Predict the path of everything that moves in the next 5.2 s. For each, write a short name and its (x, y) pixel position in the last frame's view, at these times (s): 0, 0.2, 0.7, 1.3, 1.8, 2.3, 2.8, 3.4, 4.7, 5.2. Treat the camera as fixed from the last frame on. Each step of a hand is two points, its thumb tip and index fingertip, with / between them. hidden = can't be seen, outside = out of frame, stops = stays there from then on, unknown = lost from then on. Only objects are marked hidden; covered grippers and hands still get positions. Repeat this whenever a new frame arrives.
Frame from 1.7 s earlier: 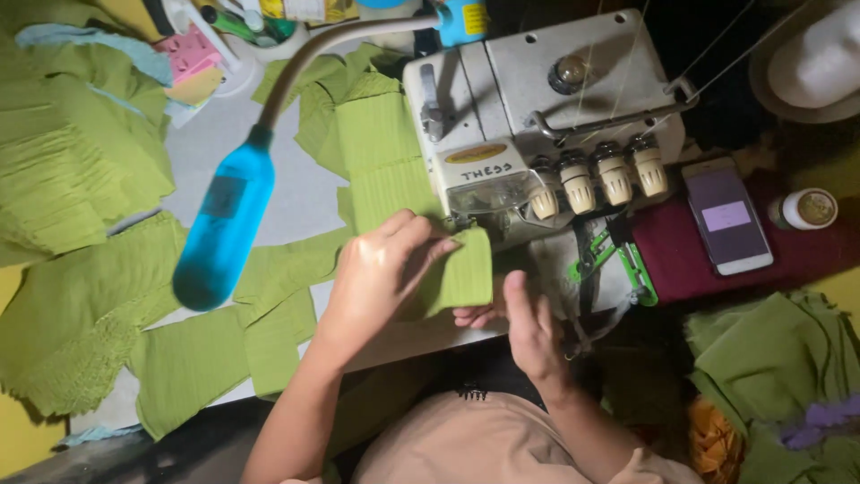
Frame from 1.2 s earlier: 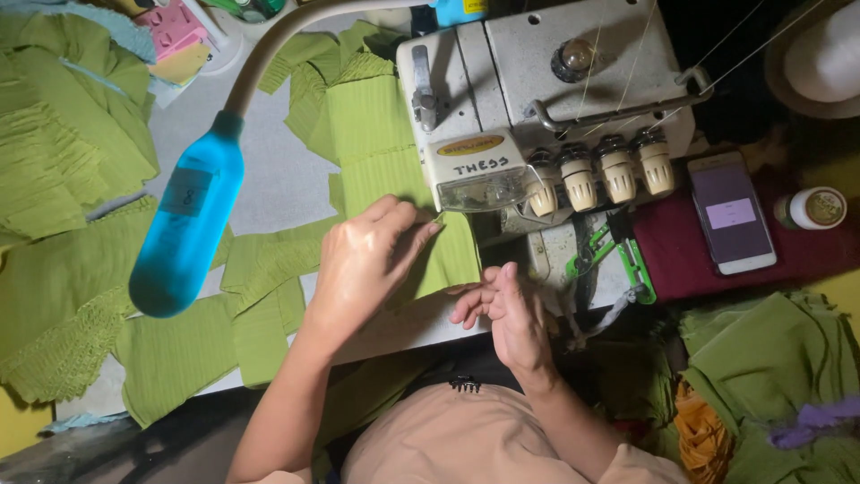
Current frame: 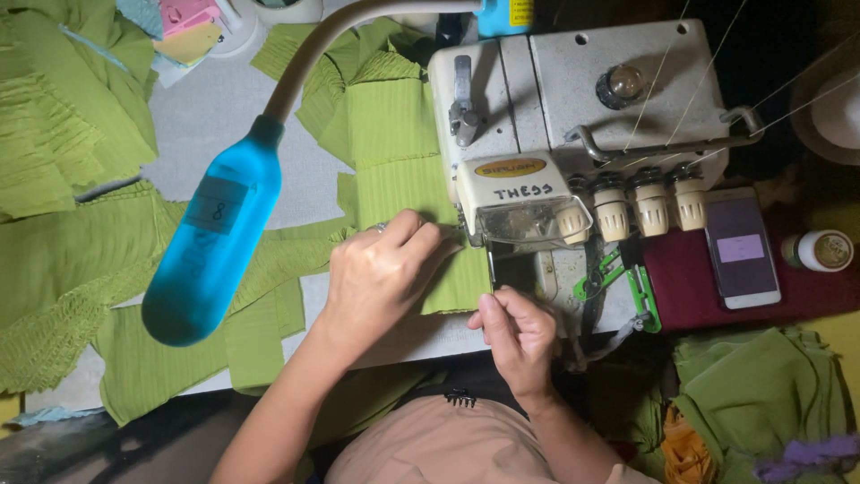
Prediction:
green fabric strip: (457, 280) (444, 276) (407, 220) (420, 183) (405, 194) stops
green fabric strip: hidden hidden hidden hidden hidden hidden hidden hidden (328, 313) (449, 322)
green pleated fabric piece: hidden (430, 299) (383, 265) (381, 194) (379, 126) stops
green pleated fabric piece: hidden hidden hidden hidden (116, 237) (285, 315) (414, 269) (398, 256) (441, 274) hidden
left hand: (453, 242)/(422, 247) (460, 253)/(432, 221) (408, 193)/(369, 139) (282, 78)/(284, 23) (140, 252)/(119, 252) (332, 309)/(310, 309) (368, 247)/(367, 214) (444, 324)/(455, 281) (150, 293)/(156, 279) (444, 291)/(434, 290)
right hand: (487, 299)/(474, 327) (482, 280)/(477, 320) (489, 270)/(489, 327) (479, 306)/(476, 341) (447, 325)/(450, 360) (383, 400)/(401, 331) (478, 293)/(506, 246) (467, 333)/(487, 300) (573, 305)/(543, 291) (480, 347)/(457, 343)

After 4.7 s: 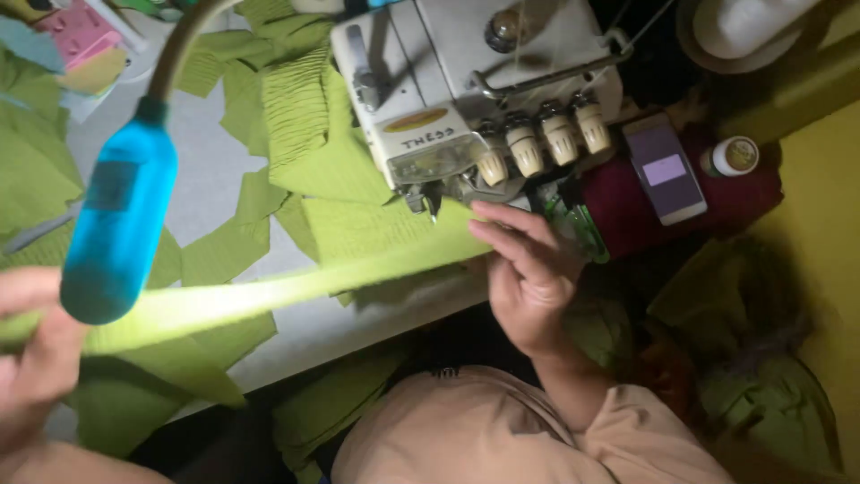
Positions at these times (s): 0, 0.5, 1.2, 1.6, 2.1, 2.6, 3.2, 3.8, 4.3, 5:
green fabric strip: (275, 289) (392, 271) (407, 266) (410, 238) (410, 245) (404, 254) (355, 228) (305, 191) (377, 148) (326, 172)
left hand: (94, 309)/(98, 296) (376, 242)/(370, 245) (405, 231)/(391, 235) (400, 210)/(383, 216) (396, 216)/(388, 212) (388, 221)/(384, 221) (400, 258)/(413, 223) (365, 238)/(391, 207) (299, 76)/(301, 48) outside
right hand: (503, 235)/(470, 225) (424, 289)/(401, 289) (451, 267)/(453, 257) (479, 240)/(426, 265) (421, 256)/(420, 270) (417, 272)/(423, 290) (432, 252)/(432, 273) (427, 213)/(438, 261) (400, 282)/(421, 324) (393, 299)/(417, 338)

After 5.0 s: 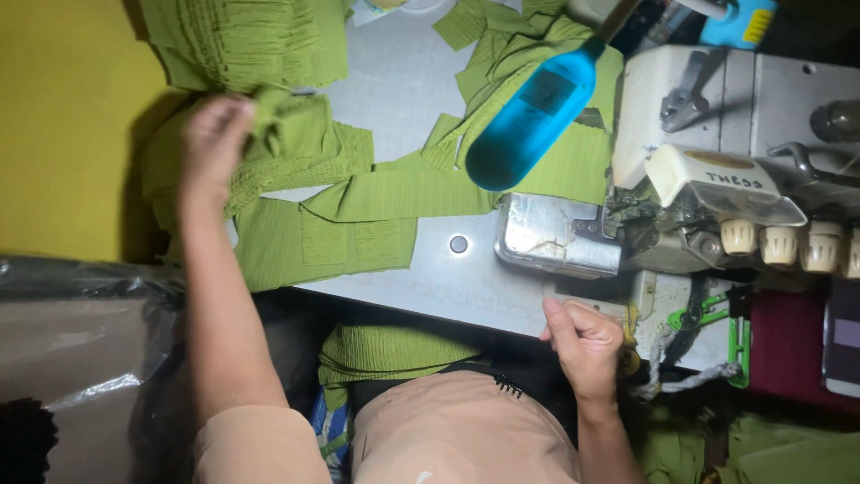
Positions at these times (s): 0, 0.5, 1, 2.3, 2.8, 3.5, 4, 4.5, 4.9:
green fabric strip: hidden hidden hidden (444, 365) (568, 275) (569, 261) (564, 265) (517, 240) (513, 236)
green pleated fabric piece: (282, 128) (450, 113) (595, 225) (612, 247) (612, 247) hidden hidden hidden hidden
left hand: (245, 108)/(250, 112) (412, 152)/(412, 134) (584, 291)/(606, 263) (395, 342)/(389, 345) (590, 282)/(609, 221) (604, 239)/(595, 230) (600, 237)/(589, 231) (605, 269)/(605, 262) (588, 282)/(616, 260)
right hand: (548, 301)/(547, 346) (552, 298)/(548, 340) (563, 304)/(558, 341) (534, 388)/(502, 359) (598, 289)/(586, 271) (639, 293)/(573, 286) (572, 286)/(565, 300) (602, 301)/(577, 321) (605, 287)/(585, 310)

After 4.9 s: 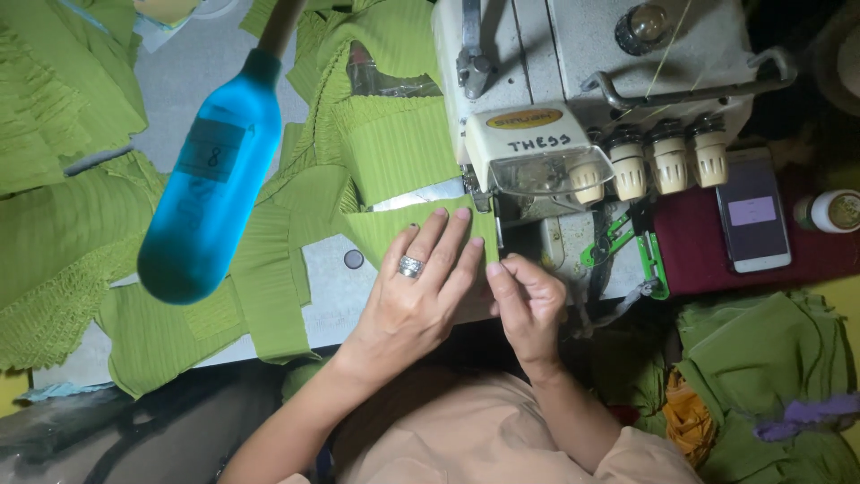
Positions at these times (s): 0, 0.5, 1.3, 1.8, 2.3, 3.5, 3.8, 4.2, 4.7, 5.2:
green fabric strip: (396, 235) (386, 168) (414, 149) (401, 115) stops
green fabric strip: hidden hidden hidden hidden hidden hidden (379, 374) (386, 385) (359, 203) (457, 265)
green pleated fabric piece: hidden hidden hidden (116, 221) (361, 295) (428, 235) (428, 235) (428, 235) (428, 235) hidden
left hand: (461, 276)/(482, 242) (437, 232)/(463, 195) (207, 30)/(207, 35) (108, 216)/(107, 214) (410, 362)/(402, 349) (444, 388)/(417, 377) (380, 371)/(366, 375) (354, 393)/(344, 397) (172, 157)/(158, 156) (438, 237)/(453, 194)
right hand: (495, 262)/(486, 290) (498, 228)/(490, 279) (483, 284)/(479, 324) (453, 300)/(454, 336) (402, 378)/(418, 318) (485, 335)/(482, 316) (404, 392)/(395, 380) (432, 374)/(395, 376) (522, 254)/(520, 244) (487, 309)/(455, 291)

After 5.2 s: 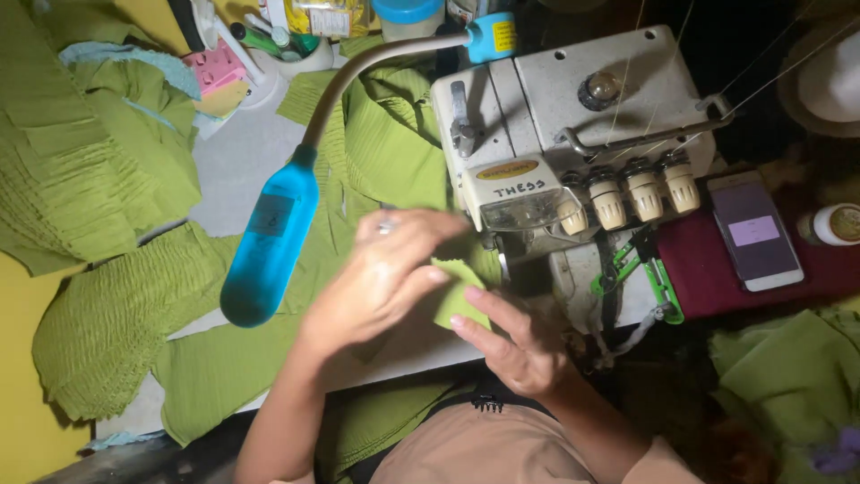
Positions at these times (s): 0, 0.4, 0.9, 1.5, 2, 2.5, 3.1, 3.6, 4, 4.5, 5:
green fabric strip: (457, 293) (467, 278) (464, 278) (468, 291) (421, 256) (413, 245) (395, 200) (412, 219) (415, 204) stops
green pleated fabric piece: hidden hidden hidden hidden hidden hidden hidden hidden hidden (183, 260) (260, 242)
left hand: (436, 269)/(450, 233) (477, 244)/(460, 247) (473, 242)/(460, 243) (464, 261)/(442, 262) (471, 295)/(475, 243) (478, 275)/(470, 227) (454, 222)/(433, 186) (383, 235)/(367, 201) (250, 149)/(234, 124) (148, 269)/(152, 269) (259, 297)/(259, 280)
right hand: (486, 331)/(458, 316) (508, 307)/(481, 316) (532, 284)/(478, 297) (488, 312)/(477, 336) (503, 302)/(505, 339) (498, 275)/(498, 312) (508, 270)/(510, 327) (508, 292)/(511, 338) (505, 310)/(506, 351) (478, 323)/(483, 360) (486, 324)/(496, 366)

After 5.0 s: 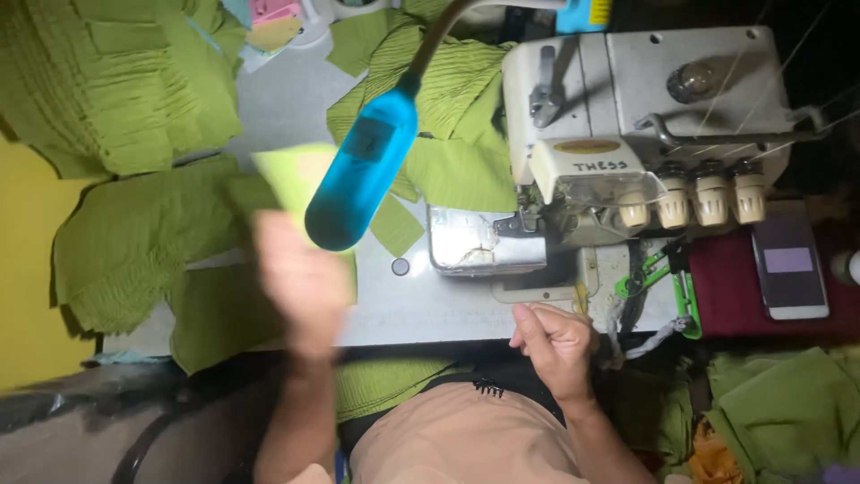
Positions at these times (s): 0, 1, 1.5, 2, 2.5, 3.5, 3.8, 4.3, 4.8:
green fabric strip: hidden hidden (395, 388) (427, 375) (456, 244) (513, 253) (511, 250) (509, 266) (473, 239)
green pleated fabric piece: (296, 188) (476, 246) (476, 246) (476, 246) (476, 246) hidden hidden hidden hidden
left hand: (297, 241)/(298, 224) (401, 394)/(388, 380) (391, 383)/(384, 379) (393, 376)/(384, 387) (414, 201)/(390, 125) (519, 227)/(505, 226) (522, 225)/(511, 220) (521, 231)/(513, 226) (523, 275)/(543, 233)
right hand: (518, 307)/(519, 350) (455, 373)/(464, 386) (403, 406)/(398, 369) (487, 371)/(459, 359) (534, 287)/(534, 270) (565, 274)/(511, 287) (514, 272)/(509, 289) (505, 293)/(516, 312) (553, 284)/(545, 303)

